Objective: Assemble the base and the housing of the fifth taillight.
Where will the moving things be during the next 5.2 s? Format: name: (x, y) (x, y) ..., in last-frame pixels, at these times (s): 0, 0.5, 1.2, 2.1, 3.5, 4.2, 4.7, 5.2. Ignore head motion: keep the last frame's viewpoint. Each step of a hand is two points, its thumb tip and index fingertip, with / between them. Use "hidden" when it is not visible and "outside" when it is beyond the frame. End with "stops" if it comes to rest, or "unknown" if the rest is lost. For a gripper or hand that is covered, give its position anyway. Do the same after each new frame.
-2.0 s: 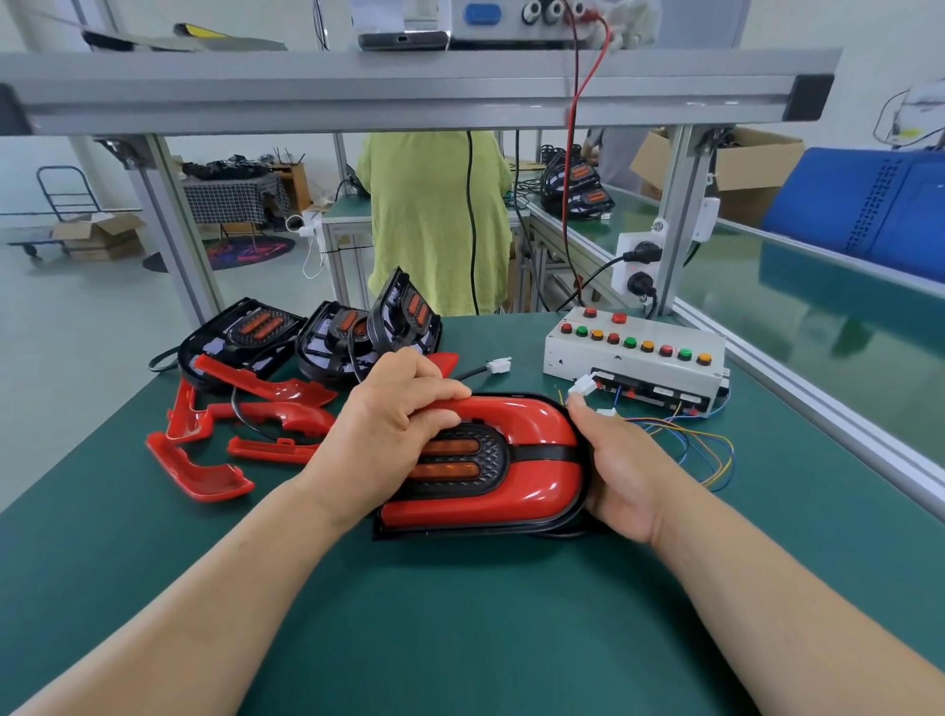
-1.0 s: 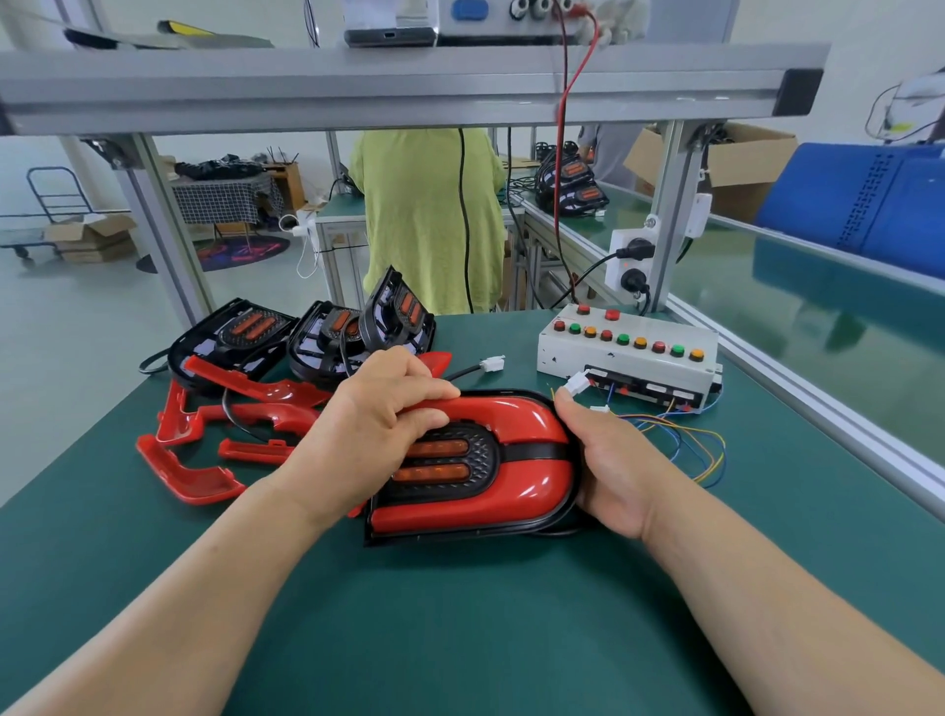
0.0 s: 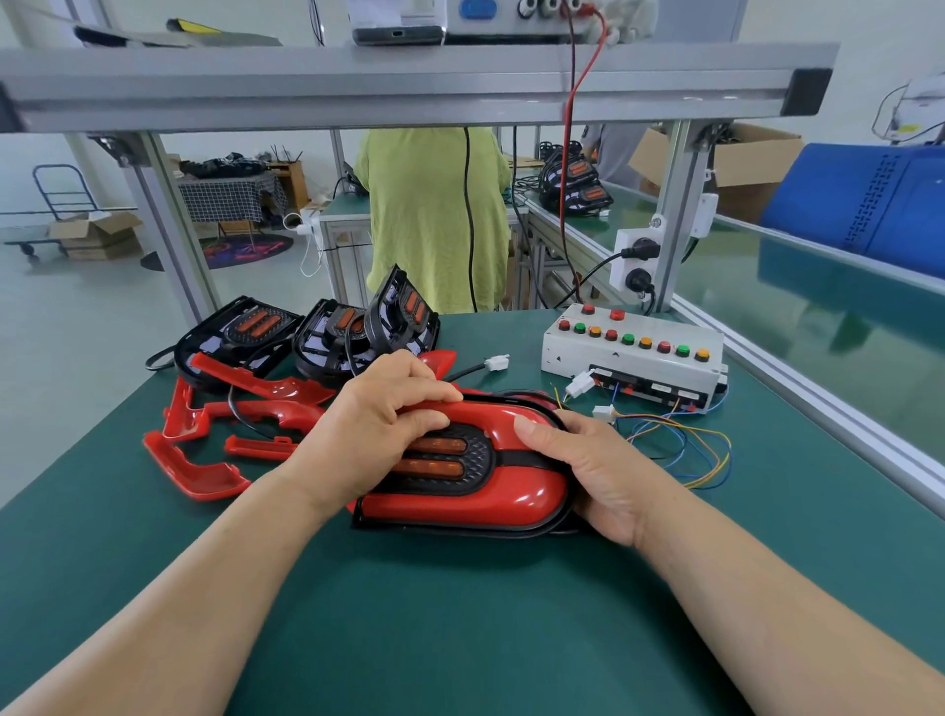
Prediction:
red and black taillight: (465, 465) (466, 461) (477, 460) (484, 456) (492, 462) stops
left hand: (440, 414)/(462, 396) (442, 405)/(459, 376) (409, 386)/(449, 404) (422, 387)/(458, 406) (487, 420)/(491, 431) (479, 425)/(473, 438) (479, 418)/(483, 433) (472, 413)/(460, 425)
right hand: (509, 427)/(498, 420) (514, 423)/(494, 417) (516, 423)/(504, 414) (528, 421)/(513, 412) (509, 413)/(509, 403) (509, 419)/(507, 405) (503, 416)/(508, 408) (501, 416)/(505, 408)

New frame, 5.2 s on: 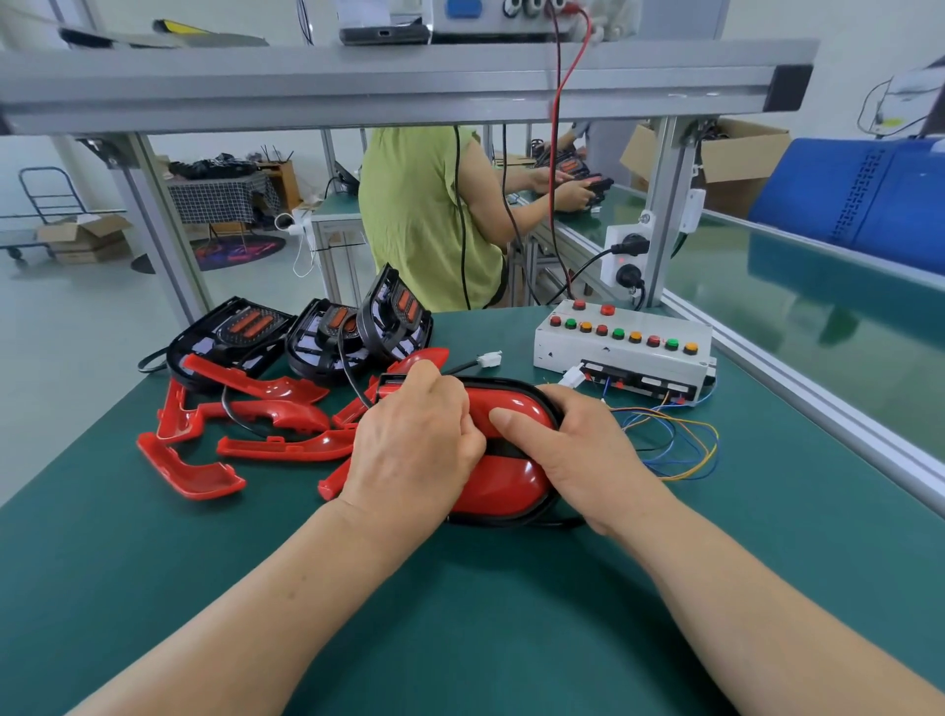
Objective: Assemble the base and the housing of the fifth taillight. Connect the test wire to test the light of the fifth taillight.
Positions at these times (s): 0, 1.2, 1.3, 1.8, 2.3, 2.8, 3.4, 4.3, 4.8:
red and black taillight: (487, 455) (502, 463) stops
multicolored test wire with white plug: (669, 434) (669, 434) (669, 434) (669, 434) (669, 434) (628, 415) (614, 403) (591, 378) (594, 384)
left hand: (463, 408)/(452, 420) (353, 429)/(385, 443) (361, 425)/(388, 445) (417, 383)/(396, 438) (415, 393)/(424, 431) (404, 393)/(396, 440) (404, 396)/(401, 440) (407, 396)/(407, 438) (412, 398)/(392, 439)
right hand: (493, 410)/(497, 402) (568, 366)/(534, 394) (570, 366)/(536, 394) (569, 373)/(553, 432) (626, 373)/(615, 361) (626, 372)/(598, 361) (629, 416)/(614, 406) (562, 383)/(555, 376) (562, 400)/(571, 397)

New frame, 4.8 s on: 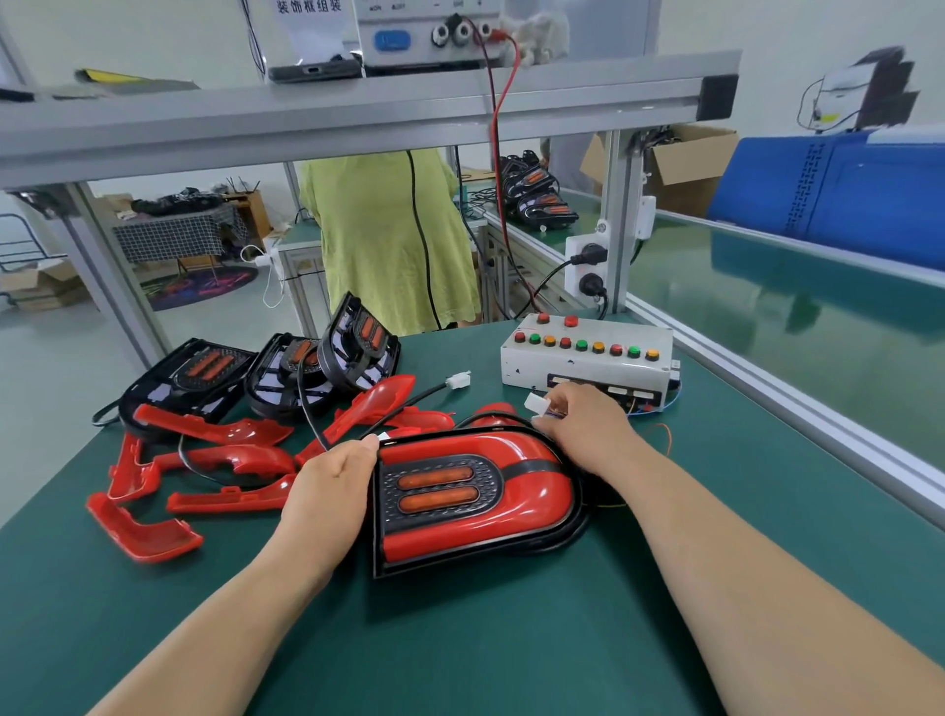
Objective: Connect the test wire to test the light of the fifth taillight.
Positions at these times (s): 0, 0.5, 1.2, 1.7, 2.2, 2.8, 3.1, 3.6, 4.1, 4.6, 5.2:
red and black taillight: (475, 495) (473, 495) (511, 515) stops
multicolored test wire with white plug: (546, 407) (545, 409) (559, 366) (540, 382) (524, 392) (517, 387) (517, 398) (526, 386) (526, 386) (516, 397) (514, 404)
black cable with white connector: (381, 437) (381, 436) hidden hidden hidden (481, 376) (483, 380) (484, 387) (492, 390) (489, 399) (493, 405)
left hand: (374, 432)/(354, 478) (373, 432)/(366, 481) (378, 388)/(382, 414) (449, 398)/(470, 413) (496, 372)/(518, 395) (471, 377)/(481, 374) (467, 367)/(475, 404) (479, 391)/(483, 385) (480, 388)/(480, 418) (478, 388)/(486, 428) (480, 400)/(482, 435)
right hand: (531, 418)/(539, 413) (537, 416)/(540, 383) (542, 374)/(543, 356) (536, 390)/(528, 373) (526, 401)/(515, 375) (531, 388)/(508, 364) (514, 395)/(499, 403) (520, 400)/(521, 381) (520, 400)/(516, 374) (512, 411)/(504, 385) (505, 421)/(499, 395)

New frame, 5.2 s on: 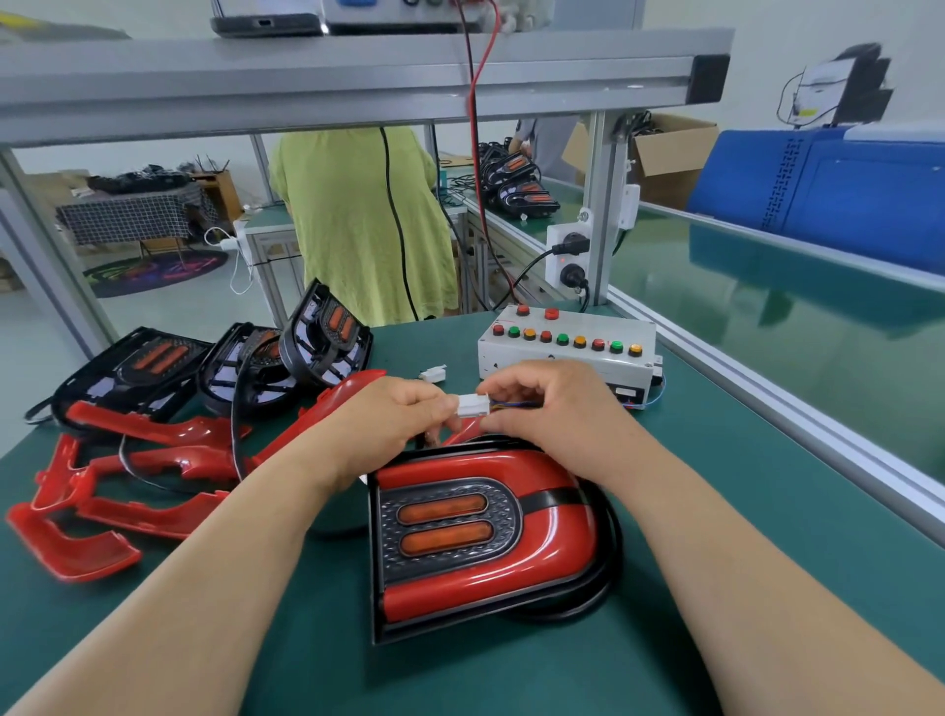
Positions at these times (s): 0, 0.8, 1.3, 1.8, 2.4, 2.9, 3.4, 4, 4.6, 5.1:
multicolored test wire with white plug: (490, 404) (482, 409) (502, 413) (503, 414) (504, 419) (512, 421) stops
left hand: (454, 399)/(455, 437) (448, 413)/(452, 409) stops
right hand: (480, 422)/(474, 394) (487, 395)/(481, 380) (484, 377)/(518, 401) (471, 377)/(502, 375) (494, 361)/(515, 358) (496, 372)/(525, 365) (499, 375)/(517, 368) (500, 372)/(509, 358) (498, 378)/(510, 358) (503, 368)/(505, 348)

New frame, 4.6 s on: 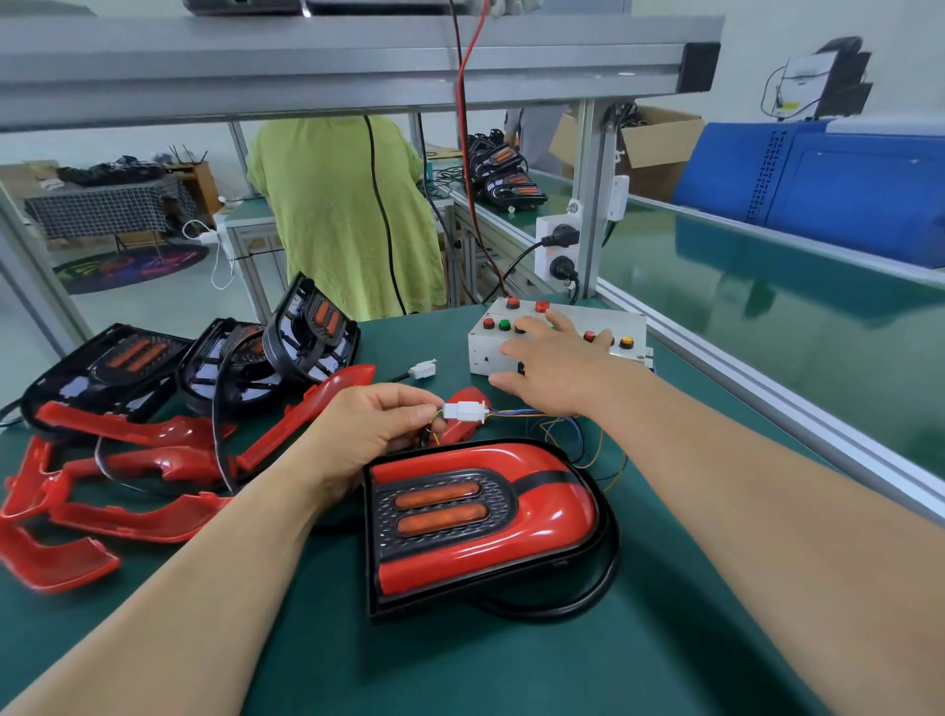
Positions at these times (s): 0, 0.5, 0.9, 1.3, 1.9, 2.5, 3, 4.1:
multicolored test wire with white plug: (505, 412) (507, 412) (493, 412) (470, 414) (467, 413) (523, 392) (532, 414) (518, 427)
black cable with white connector: (458, 412) (460, 412) (456, 412) (448, 414) (443, 416) (419, 403) (430, 396) (456, 435)
left hand: (434, 412)/(443, 409) (433, 410)/(443, 408) (433, 415)/(441, 407) (439, 418)/(445, 405) (449, 422)/(457, 411) (416, 404)/(421, 413) (417, 402)/(430, 408) (375, 396)/(364, 413)
right hand: (490, 372)/(501, 351) (494, 362)/(496, 342) (476, 367)/(487, 399) (469, 423)/(462, 404) (461, 422)/(457, 404) (514, 397)/(528, 405) (518, 415)/(529, 416) (509, 424)/(506, 421)

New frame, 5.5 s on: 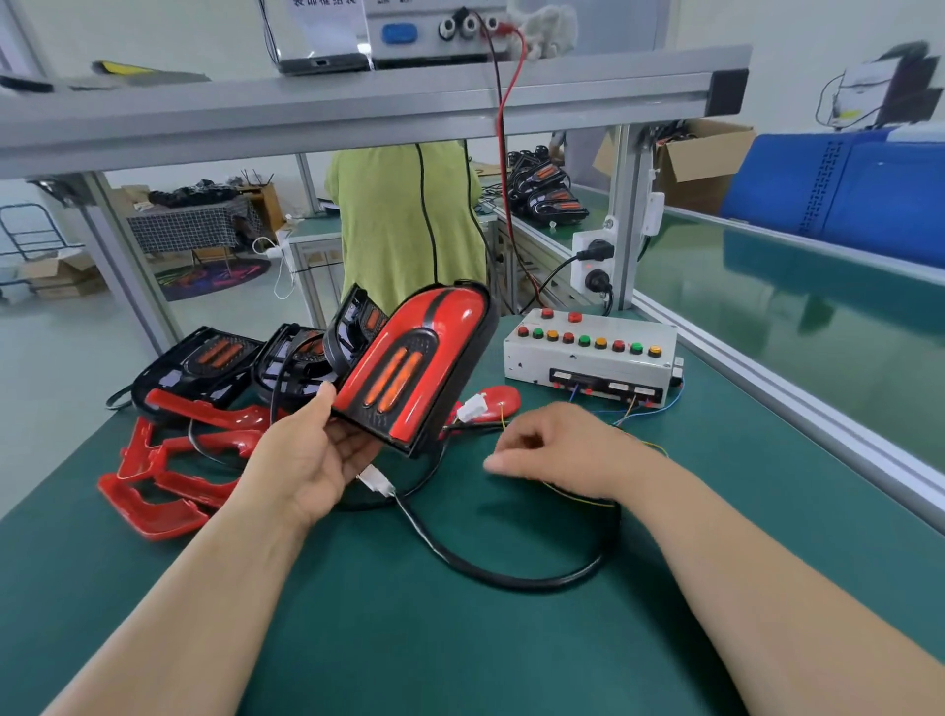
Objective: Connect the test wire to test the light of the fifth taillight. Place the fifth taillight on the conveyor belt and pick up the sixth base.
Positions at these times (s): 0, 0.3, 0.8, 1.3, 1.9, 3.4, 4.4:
red and black taillight: (416, 366) (416, 361) (442, 332) (536, 292) (806, 95) hidden hidden
left hand: (334, 381)/(364, 392) (333, 376)/(366, 388) (358, 369)/(397, 371) (407, 378)/(463, 412) (583, 279)/(641, 316) unknown
right hand: (484, 463)/(503, 470) (416, 548)/(438, 520) (499, 314)/(466, 378) (576, 270)/(537, 321) (880, 96)/(754, 155) unknown

